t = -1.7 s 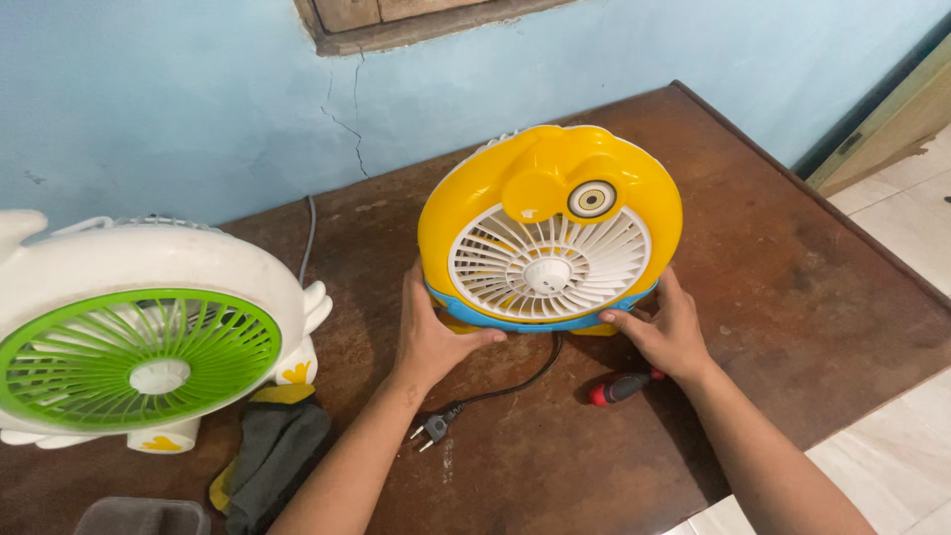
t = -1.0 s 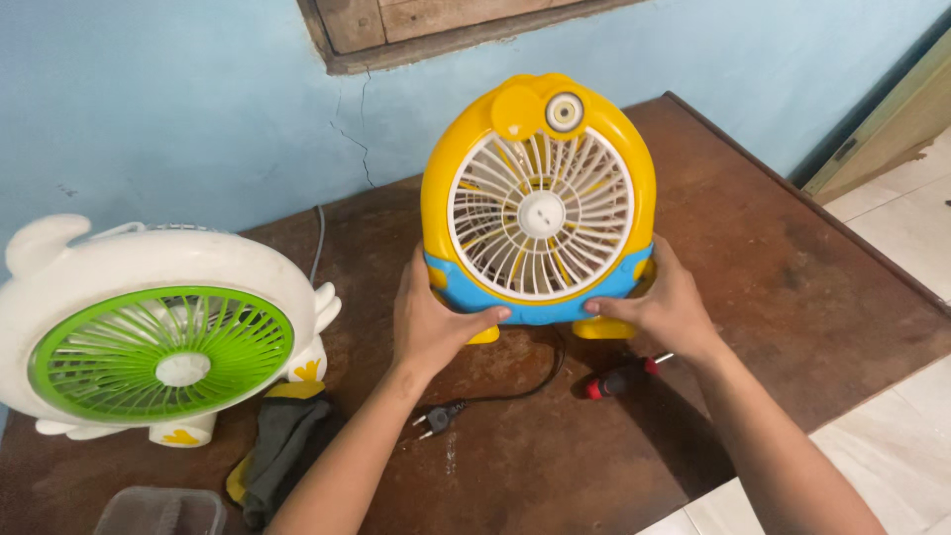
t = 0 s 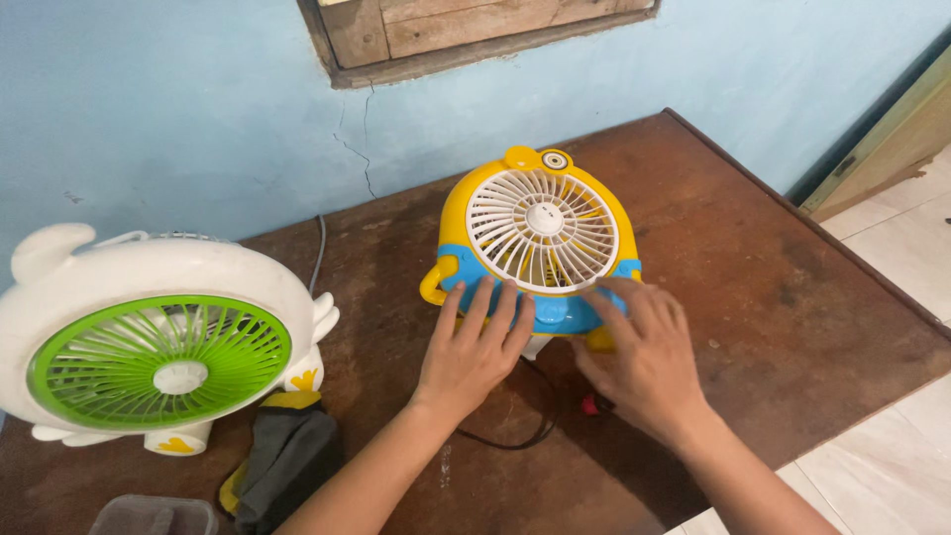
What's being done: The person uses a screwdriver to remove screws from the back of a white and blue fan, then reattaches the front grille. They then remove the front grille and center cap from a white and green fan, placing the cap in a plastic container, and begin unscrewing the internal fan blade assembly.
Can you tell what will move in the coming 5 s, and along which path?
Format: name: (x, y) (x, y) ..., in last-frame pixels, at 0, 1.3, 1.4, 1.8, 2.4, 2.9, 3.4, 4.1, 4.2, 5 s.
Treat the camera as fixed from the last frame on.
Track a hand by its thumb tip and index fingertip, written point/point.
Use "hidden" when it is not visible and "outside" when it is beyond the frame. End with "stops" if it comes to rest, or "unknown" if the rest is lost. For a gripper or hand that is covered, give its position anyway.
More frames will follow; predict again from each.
yellow and blue fan: (541, 245) (538, 245) (537, 243) (534, 245) (530, 260) (531, 256) (533, 257) (532, 263) (532, 264) (541, 264)
left hand: (512, 328)/(523, 295) (520, 326)/(524, 305) (514, 324)/(520, 296) (503, 342)/(477, 280) (459, 277)/(460, 265) (453, 270)/(456, 257) (457, 268)/(459, 254) (444, 267)/(456, 257) (445, 267)/(455, 258) (436, 270)/(445, 262)
right hand: (585, 347)/(591, 290) (561, 330)/(547, 303) (562, 332)/(547, 303) (560, 342)/(544, 309) (561, 344)/(544, 323) (636, 266)/(650, 238) (623, 259)/(607, 269) (637, 266)/(611, 265) (638, 269)/(612, 267) (649, 276)/(624, 274)

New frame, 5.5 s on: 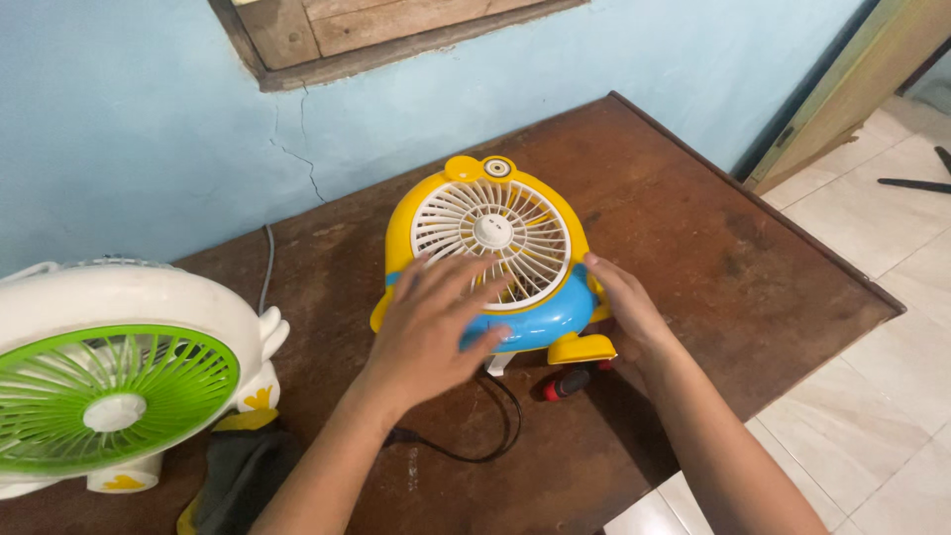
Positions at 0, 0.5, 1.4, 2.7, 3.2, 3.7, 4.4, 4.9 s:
yellow and blue fan: (490, 253) (493, 251) (505, 240) (547, 158) (526, 174) stops
white duck-shaped fan: (119, 374) (119, 374) (119, 374) (119, 374) (119, 374) (119, 374) (148, 336) (169, 327)
green fan grille: (101, 398) (101, 398) (101, 398) (101, 398) (101, 398) (101, 398) (149, 357) (174, 348)
white round center cap: (114, 413) (114, 413) (114, 413) (114, 413) (114, 413) (114, 413) (161, 374) (183, 362)
gray and yellow cloth: (242, 476) (242, 476) (242, 476) (242, 476) (242, 476) (242, 476) (222, 506) (317, 380)
black power plug with cord: (398, 435) (398, 435) (398, 435) (398, 435) (398, 435) (323, 390) (287, 336) hidden
left hand: (494, 328)/(494, 275) (526, 354)/(527, 305) (439, 313)/(396, 254) (491, 231)/(451, 183) (369, 338)/(366, 318) (135, 472)/(132, 460) (62, 443)/outside (36, 407)/outside
right hand: (589, 260)/(570, 261) (568, 277)/(571, 264) (575, 314)/(590, 228) (592, 228)/(630, 159) (464, 312)/(456, 268) (352, 387)/(325, 362) (288, 488)/(223, 486) (327, 340)/(297, 302)

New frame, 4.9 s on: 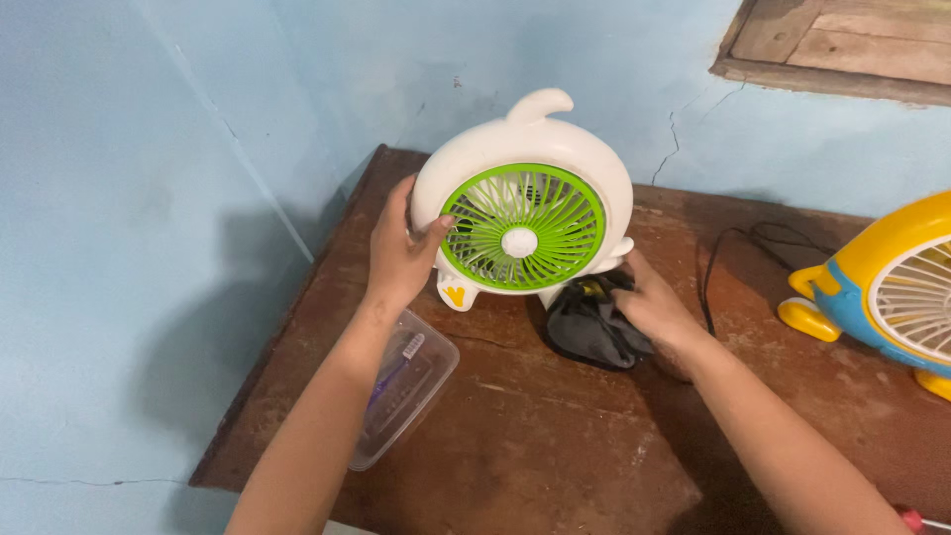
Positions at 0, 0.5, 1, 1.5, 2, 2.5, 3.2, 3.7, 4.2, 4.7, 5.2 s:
white duck-shaped fan: (522, 211) (578, 253) (625, 302) (647, 332) (649, 323) (645, 333) stops
green fan grille: (522, 229) (579, 252) (629, 289) (644, 320) (659, 316) (650, 324) stops
white round center cap: (519, 242) (580, 253) (632, 278) (648, 308) (663, 302) (655, 312) (648, 312) stops
gray and yellow cloth: (594, 320) (703, 370) (791, 439) (828, 413) (892, 410) stops
left hand: (449, 216)/(419, 175) (501, 233)/(480, 212) (552, 258)/(531, 252) (582, 300)/(586, 243) (657, 322)/(682, 290) (658, 328)/(662, 301) (641, 334)/(663, 305) (656, 334)/(646, 292) (639, 334)/(635, 298) (639, 336)/(642, 277) (633, 348)/(641, 261)
right hand: (619, 294)/(610, 249) (714, 330)/(686, 299) (780, 399)/(740, 366) (841, 388)/(826, 349) (705, 342)/(710, 283) (668, 358)/(682, 296) (679, 351)/(681, 279) (669, 355)/(685, 293) (658, 347)/(666, 292) (648, 332)/(659, 292) (659, 329)/(638, 291)

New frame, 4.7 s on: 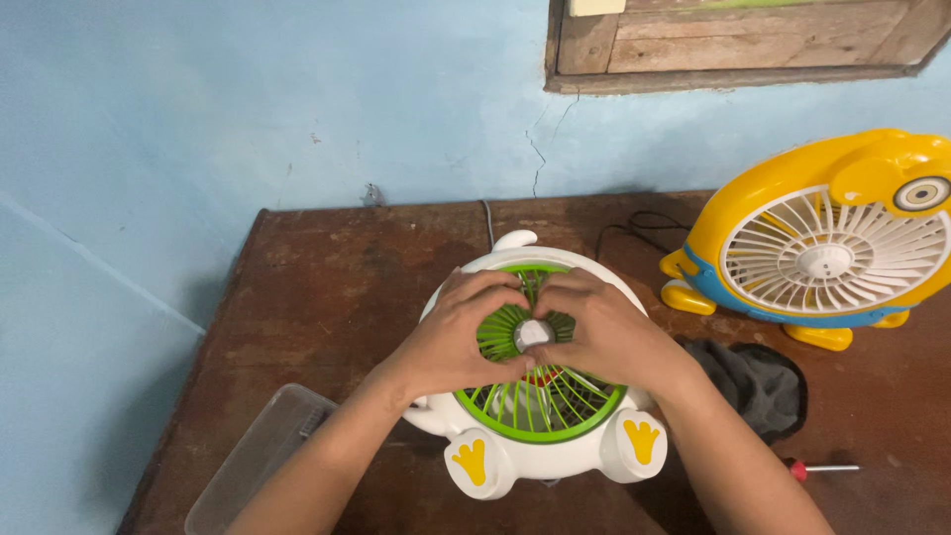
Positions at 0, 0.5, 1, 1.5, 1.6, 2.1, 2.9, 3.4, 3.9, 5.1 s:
left hand: (528, 369)/(521, 307) (527, 380)/(519, 292) (528, 384)/(524, 294) (525, 382)/(519, 300) (526, 380)/(518, 301) (526, 383)/(516, 305) (522, 360)/(527, 311) (533, 363)/(538, 332) (531, 364)/(536, 322) (539, 366)/(526, 305)
right hand: (533, 363)/(537, 321) (542, 358)/(517, 324) (536, 355)/(532, 321) (543, 366)/(522, 332) (545, 362)/(519, 331) (540, 373)/(517, 338) (555, 352)/(529, 318) (578, 361)/(568, 313) (563, 377)/(564, 332) (560, 386)/(568, 351)

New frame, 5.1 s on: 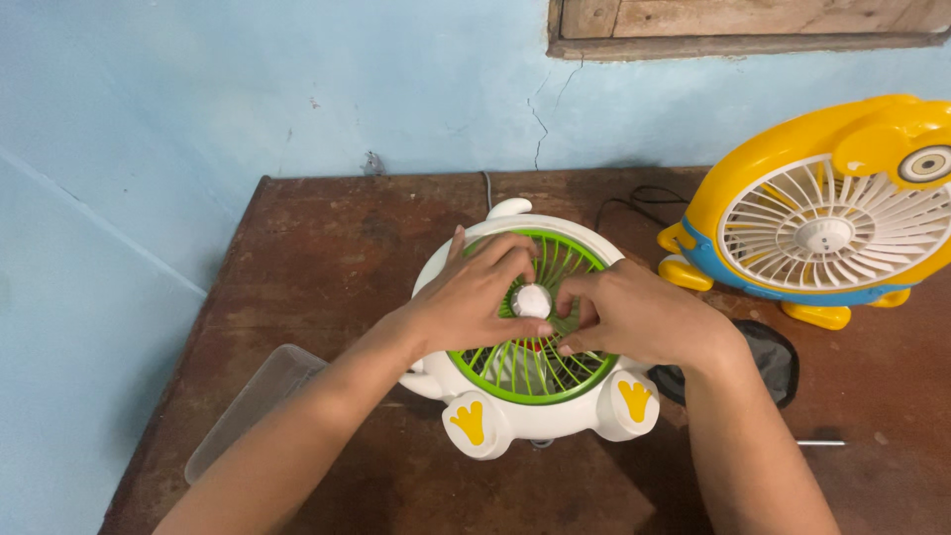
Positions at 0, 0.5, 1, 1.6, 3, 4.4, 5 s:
white round center cap: (532, 302) (530, 302) (531, 306) (532, 305) (533, 311) (280, 402) (282, 403)
clear plastic container: (257, 413) (257, 413) (257, 413) (257, 413) (257, 413) (291, 416) (264, 405)
left hand: (542, 334)/(530, 275) (537, 326)/(516, 288) (530, 331)/(532, 297) (538, 333)/(520, 292) (530, 337)/(542, 298) (281, 418)/(280, 394) (303, 408)/(303, 372)
right hand: (561, 351)/(570, 319) (570, 357)/(559, 280) (551, 365)/(562, 291) (548, 367)/(563, 293) (581, 329)/(569, 290) (319, 463)/(307, 446) (343, 465)/(326, 431)

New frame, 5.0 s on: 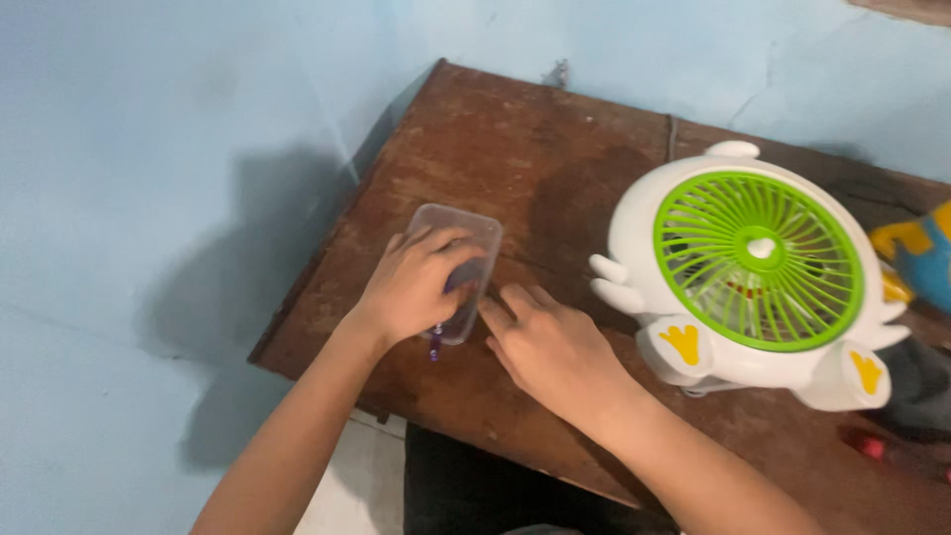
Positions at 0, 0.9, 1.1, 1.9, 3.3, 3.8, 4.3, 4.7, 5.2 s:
green fan grille: (759, 260) (765, 268) (770, 272) (765, 275) (725, 207) (769, 207) outside outside outside
left hand: (469, 284)/(479, 252) (712, 312)/(686, 249) (720, 309)/(689, 250) (708, 310)/(696, 255) (651, 245)/(641, 203) (665, 214)/(651, 140) outside outside outside
right hand: (507, 343)/(499, 309) (795, 338)/(815, 244) (803, 341)/(831, 269) (788, 346)/(787, 263) (822, 261)/(864, 205) (867, 259)/(875, 204) outside outside outside

